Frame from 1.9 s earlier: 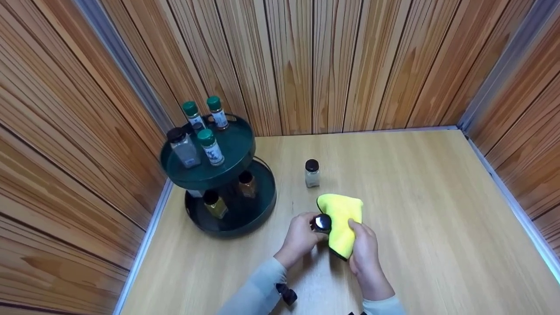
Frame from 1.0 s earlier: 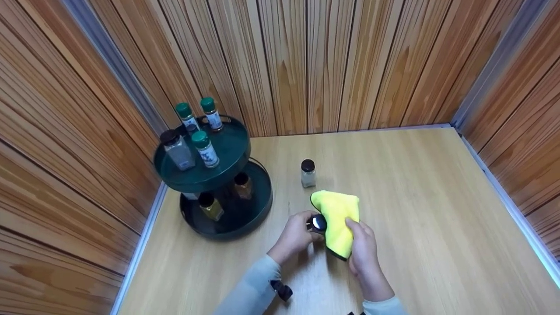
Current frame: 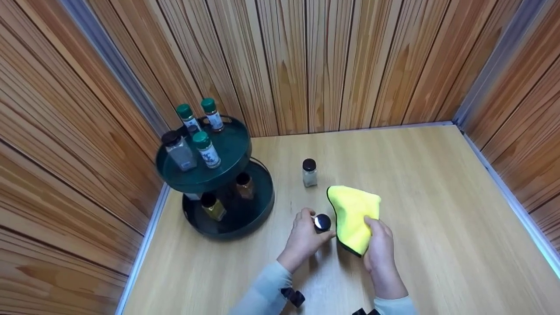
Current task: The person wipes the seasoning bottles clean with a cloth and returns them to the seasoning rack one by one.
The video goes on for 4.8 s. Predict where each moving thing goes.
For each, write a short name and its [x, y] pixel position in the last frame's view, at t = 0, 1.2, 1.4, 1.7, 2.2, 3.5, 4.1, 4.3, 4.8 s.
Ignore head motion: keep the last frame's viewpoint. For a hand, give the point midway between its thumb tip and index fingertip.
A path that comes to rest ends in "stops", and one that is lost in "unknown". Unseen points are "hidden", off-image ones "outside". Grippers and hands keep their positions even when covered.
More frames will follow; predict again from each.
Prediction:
yellow cleaning cloth: [353, 216] [338, 222] [339, 216] [339, 220] [338, 217] [341, 220] [344, 214] [344, 211] [335, 215]
right hand: [367, 217] [345, 219] [346, 214] [347, 217] [347, 216] [351, 218] [356, 212] [356, 210] [344, 216]

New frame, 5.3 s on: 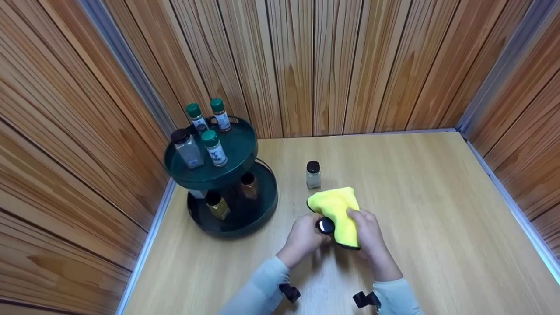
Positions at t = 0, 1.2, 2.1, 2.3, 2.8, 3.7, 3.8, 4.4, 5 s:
yellow cleaning cloth: [339, 214] [341, 216] [345, 223] [351, 218] [351, 214] [340, 219] [341, 216] [340, 219] [339, 222]
right hand: [349, 214] [351, 215] [357, 219] [363, 216] [364, 213] [349, 217] [350, 214] [349, 218] [348, 221]

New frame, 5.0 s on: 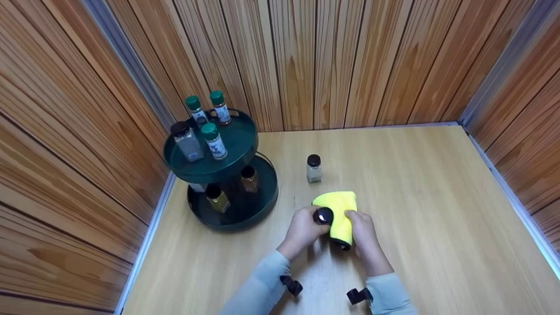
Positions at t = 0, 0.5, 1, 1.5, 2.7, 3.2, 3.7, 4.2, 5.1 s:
yellow cleaning cloth: [339, 216] [347, 212] [345, 212] [346, 213] [346, 207] [341, 213] [349, 210] [352, 211] [356, 211]
black-capped jar of greenish-brown spice: [323, 219] [323, 210] [324, 206] [320, 203] [324, 202] [307, 199] [276, 195] [256, 192] [237, 195]
left hand: [331, 220] [331, 210] [329, 200] [324, 198] [328, 197] [313, 197] [282, 191] [260, 188] [243, 192]
right hand: [349, 215] [356, 212] [357, 208] [362, 210] [357, 205] [357, 211] [364, 210] [367, 209] [371, 210]

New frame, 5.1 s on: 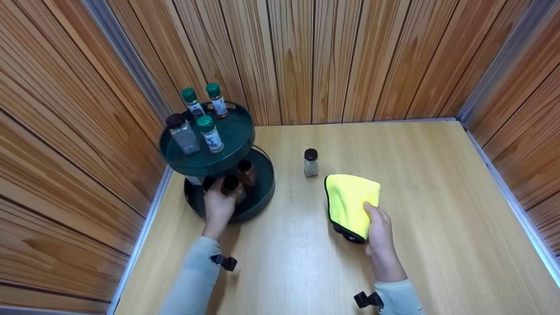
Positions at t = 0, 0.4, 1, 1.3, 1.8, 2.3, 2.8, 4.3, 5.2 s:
black-capped jar of pale seasoning: [311, 164] [311, 164] [311, 164] [311, 164] [311, 164] [311, 164] [311, 164] [309, 165] [305, 188]
left hand: [240, 185] [238, 187] [233, 191] [232, 185] [250, 171] [281, 164] [300, 161] [314, 162] [312, 184]

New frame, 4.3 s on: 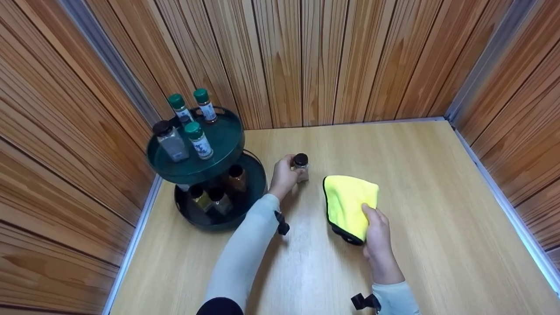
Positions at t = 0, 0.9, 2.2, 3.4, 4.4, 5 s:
yellow cleaning cloth: [349, 207] [353, 204] [339, 208] [308, 211] [308, 222] [327, 215]
black-capped jar of pale seasoning: [301, 168] [297, 192] [312, 226] hidden hidden [312, 225]
left hand: [306, 165] [303, 188] [319, 225] [315, 222] [314, 225] [319, 224]
right hand: [365, 205] [369, 204] [346, 207] [313, 220] [317, 233] [337, 219]

